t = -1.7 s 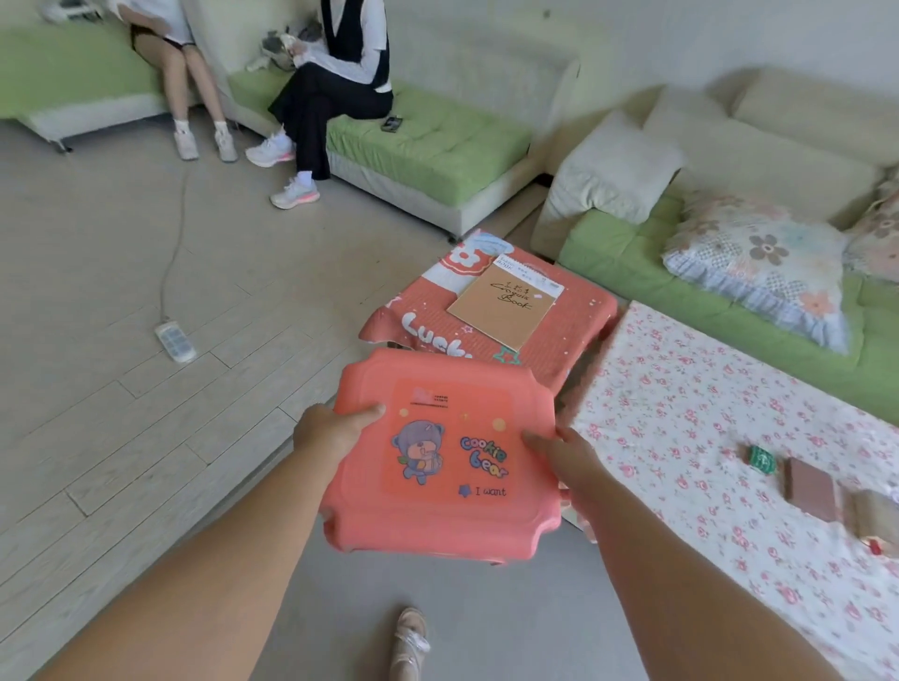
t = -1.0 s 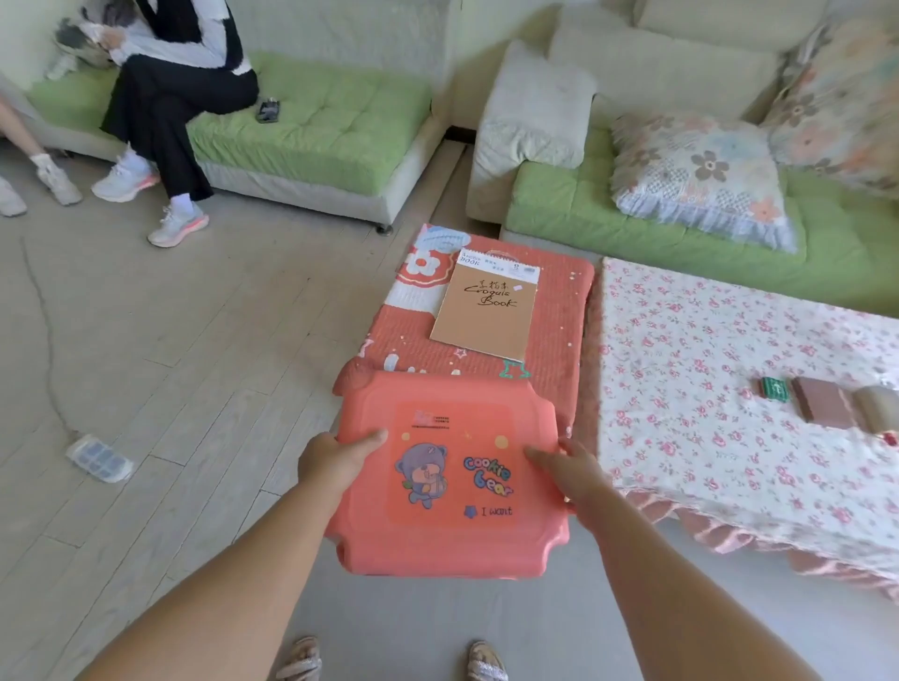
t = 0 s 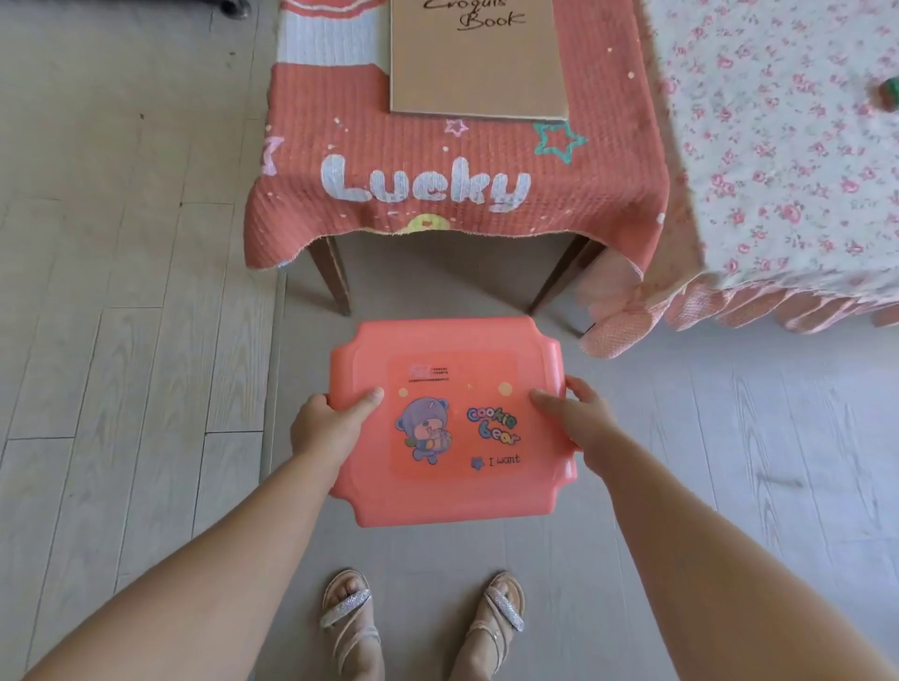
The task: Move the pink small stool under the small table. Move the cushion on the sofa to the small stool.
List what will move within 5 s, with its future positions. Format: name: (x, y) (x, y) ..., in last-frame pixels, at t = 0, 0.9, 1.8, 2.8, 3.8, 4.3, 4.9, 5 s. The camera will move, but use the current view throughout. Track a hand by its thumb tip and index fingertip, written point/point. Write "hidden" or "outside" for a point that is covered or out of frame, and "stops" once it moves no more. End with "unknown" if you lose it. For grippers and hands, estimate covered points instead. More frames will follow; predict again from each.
left hand: (376, 385)/(353, 407) (402, 388)/(382, 401) (412, 407)/(369, 417) unknown
right hand: (529, 395)/(549, 380) (503, 397)/(521, 386) (519, 422)/(540, 411) unknown

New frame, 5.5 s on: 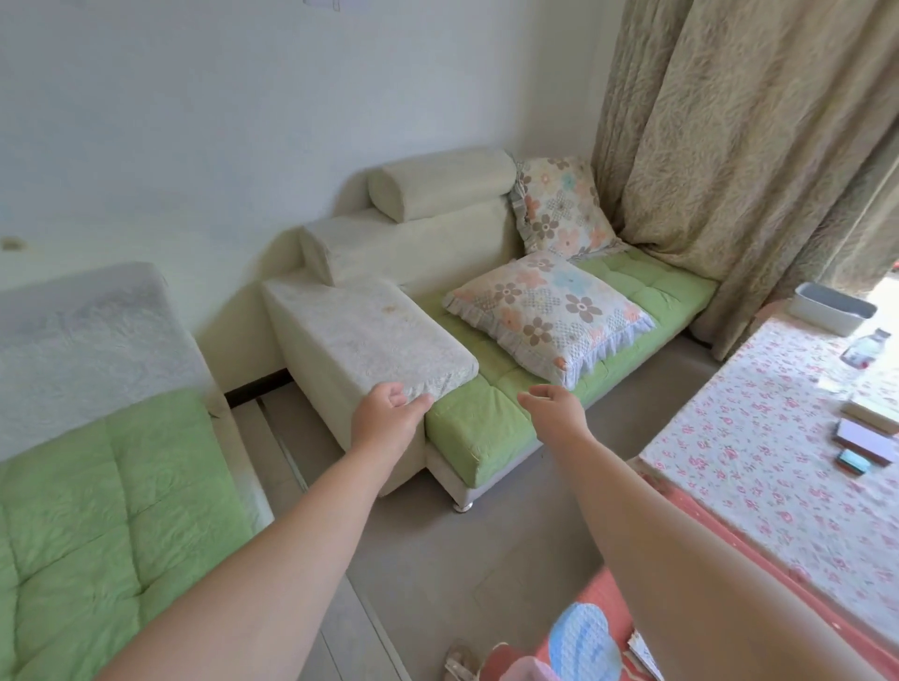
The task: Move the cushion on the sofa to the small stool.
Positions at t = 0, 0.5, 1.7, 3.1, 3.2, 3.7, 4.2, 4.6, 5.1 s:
floral ruffled cushion: (548, 315) (548, 315) (548, 315) (548, 312) (547, 316) (551, 306) (545, 265) (569, 241) (601, 245)
left hand: (428, 392)/(401, 382) (480, 277)/(459, 276) (542, 225)/(528, 231) (517, 287)/(496, 317) (512, 298)/(496, 321) (508, 290)/(512, 304) (500, 240)/(494, 267) (521, 209)/(505, 232) (563, 189)/(545, 213)
right hand: (520, 391)/(530, 387) (538, 290)/(545, 294) (579, 234)/(583, 239) (566, 273)/(585, 279) (566, 276)/(583, 281) (574, 257)/(585, 277) (578, 212)/(586, 237) (621, 191)/(624, 219) (697, 205)/(699, 238)

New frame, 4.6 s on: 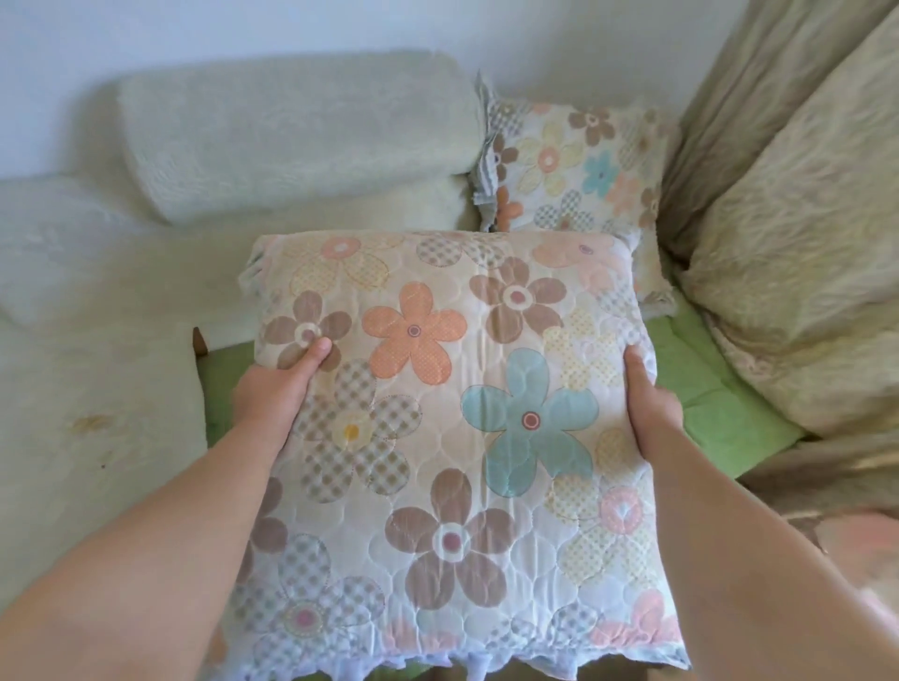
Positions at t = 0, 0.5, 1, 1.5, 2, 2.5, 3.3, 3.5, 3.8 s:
floral ruffled cushion: (452, 428) (455, 571) outside hidden hidden hidden hidden hidden hidden
left hand: (326, 337)/(299, 364) (403, 361)/(374, 377) outside/(520, 638) unknown
right hand: (637, 342)/(627, 397) outside unknown

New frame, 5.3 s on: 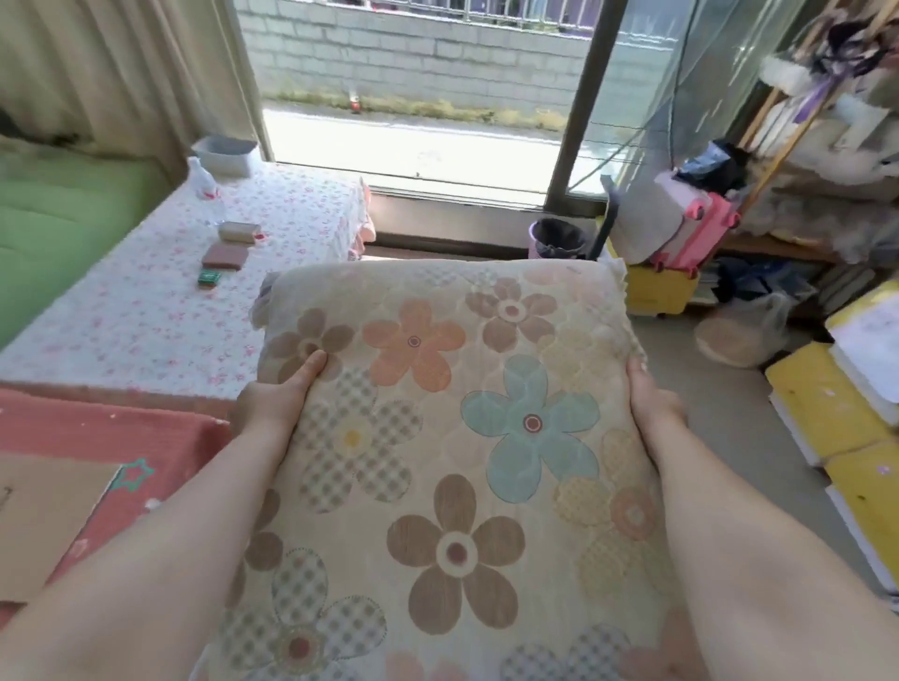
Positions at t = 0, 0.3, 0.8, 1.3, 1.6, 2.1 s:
floral ruffled cushion: (452, 449) (425, 435) (363, 572) (341, 576) (331, 579) (338, 585)
left hand: (320, 348)/(288, 383) (255, 415)/(235, 476) outside outside outside outside
right hand: (635, 356)/(638, 402) (525, 284)/(537, 316) (377, 358)/(397, 385) (323, 409)/(350, 430) (317, 439)/(340, 453) (319, 465)/(341, 476)

